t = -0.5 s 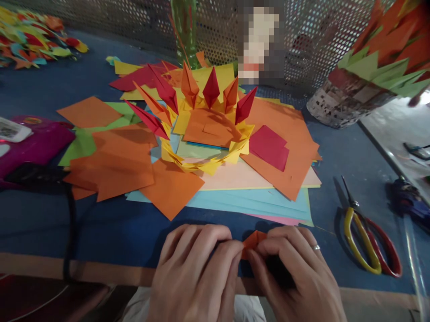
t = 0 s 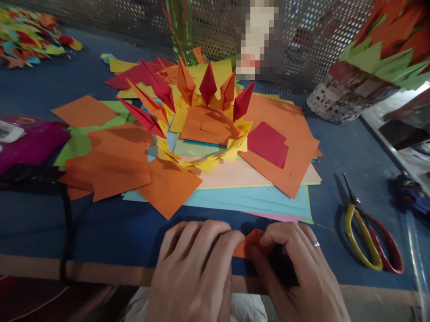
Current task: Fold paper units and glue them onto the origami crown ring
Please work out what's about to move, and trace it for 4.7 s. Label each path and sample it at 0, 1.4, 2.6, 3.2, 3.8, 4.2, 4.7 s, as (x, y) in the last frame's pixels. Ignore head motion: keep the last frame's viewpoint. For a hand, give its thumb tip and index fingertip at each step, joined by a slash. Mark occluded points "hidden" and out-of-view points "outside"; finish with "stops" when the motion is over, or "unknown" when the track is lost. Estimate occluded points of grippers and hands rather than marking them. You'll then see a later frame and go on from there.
folded orange paper unit: (249, 244) (259, 242) (263, 252) (282, 310) (291, 302) (281, 308) (270, 291)
left hand: (222, 252)/(241, 238) (234, 281)/(249, 250) (240, 254)/(253, 240) (225, 312)/outside outside/(272, 298) outside outside/(260, 287)
right hand: (261, 247)/(265, 252) (266, 251)/(260, 218) (265, 248)/(270, 250) (330, 315)/(314, 267) outside/(274, 285) (298, 321)/(310, 291) (389, 244)/(374, 228)

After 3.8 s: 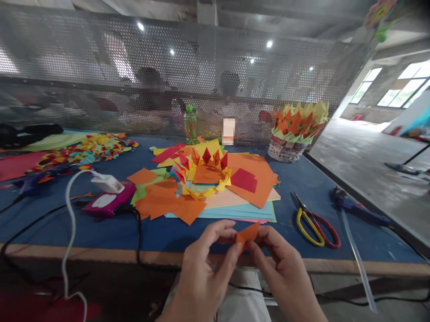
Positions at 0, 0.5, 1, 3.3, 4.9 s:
folded orange paper unit: (247, 236) (246, 243) (240, 235) (225, 188) (221, 185)
left hand: (237, 247)/(237, 231) (247, 252)/(251, 258) (246, 239)/(239, 244) (227, 184)/(222, 190) (222, 179)/(216, 189)
right hand: (250, 243)/(245, 241) (258, 255)/(251, 226) (322, 226)/(320, 222) unknown

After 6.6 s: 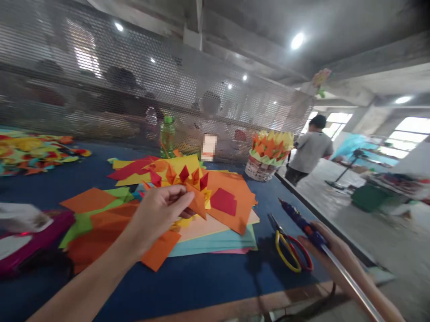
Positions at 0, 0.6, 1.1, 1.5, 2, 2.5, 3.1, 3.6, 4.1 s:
folded orange paper unit: (197, 202) (197, 200) (185, 196) (166, 194) (150, 189) (150, 211) (181, 228) (186, 217) (185, 253)
yellow origami crown ring with red and orange spikes: (183, 183) (183, 183) (183, 183) (183, 183) (186, 195) (184, 244) (191, 254) (189, 249) (194, 243)
dark blue hot glue gun: (306, 227) (319, 225) (316, 233) (307, 251) (307, 251) (307, 251) hidden hidden hidden
left hand: (200, 196)/(195, 205) (198, 194)/(195, 201) (186, 188)/(181, 198) (166, 187)/(161, 197) (146, 180)/(144, 193) (142, 203)/(143, 215) (178, 225)/(178, 235) (184, 213)/(181, 219) (183, 248)/(182, 257)
right hand: (299, 237)/(300, 226) (318, 232)/(314, 220) unknown

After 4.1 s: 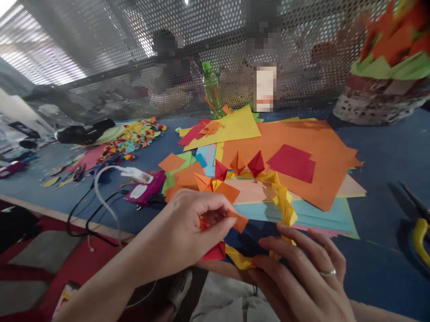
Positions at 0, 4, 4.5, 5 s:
folded orange paper unit: (237, 222) (240, 273) (240, 275) hidden
yellow origami crown ring with red and orange spikes: (247, 215) hidden hidden (234, 211)
left hand: (235, 218)/(236, 224) (231, 277)/(245, 282) (229, 277)/(244, 280) unknown

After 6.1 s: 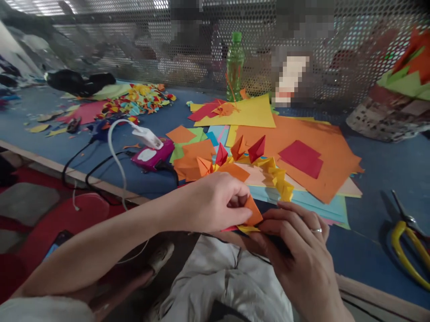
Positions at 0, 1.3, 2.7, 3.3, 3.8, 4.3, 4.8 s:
folded orange paper unit: (252, 212) (258, 219) (258, 231) (258, 240) (260, 238) (263, 219) (255, 209)
yellow origami crown ring with red and orange spikes: (245, 186) (243, 183) (239, 191) (236, 193) (236, 189) (231, 192) (217, 189)
left hand: (249, 217)/(236, 219) (255, 231)/(245, 238) unknown
right hand: (258, 231)/(262, 231) (256, 229)/(260, 224) (250, 238)/(255, 224) (254, 238)/(248, 236) (247, 233)/(248, 233) (242, 228)/(243, 228) (236, 219)/(240, 214)

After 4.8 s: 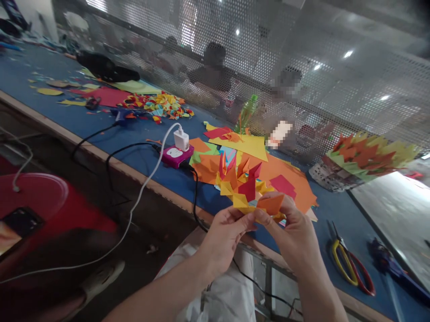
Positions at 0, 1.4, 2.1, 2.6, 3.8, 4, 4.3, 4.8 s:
folded orange paper unit: (270, 204) (280, 200) (279, 212) (262, 221) (262, 170) (263, 170) (263, 170) (259, 169)
yellow origami crown ring with red and orange spikes: (247, 188) (256, 189) (257, 191) (249, 195) (241, 183) (239, 183) (240, 183) (236, 183)
left hand: (261, 214)/(256, 212) (246, 198)/(246, 200) (234, 185)/(237, 190) (232, 184)/(227, 188) (215, 159)/(217, 162) (214, 157)/(214, 159) (218, 156)/(217, 158) (208, 156)/(207, 147)
right hand: (258, 209)/(258, 208) (265, 203)/(265, 198) (262, 213)/(265, 211) (260, 228)/(260, 216) (268, 221)/(263, 206) stops

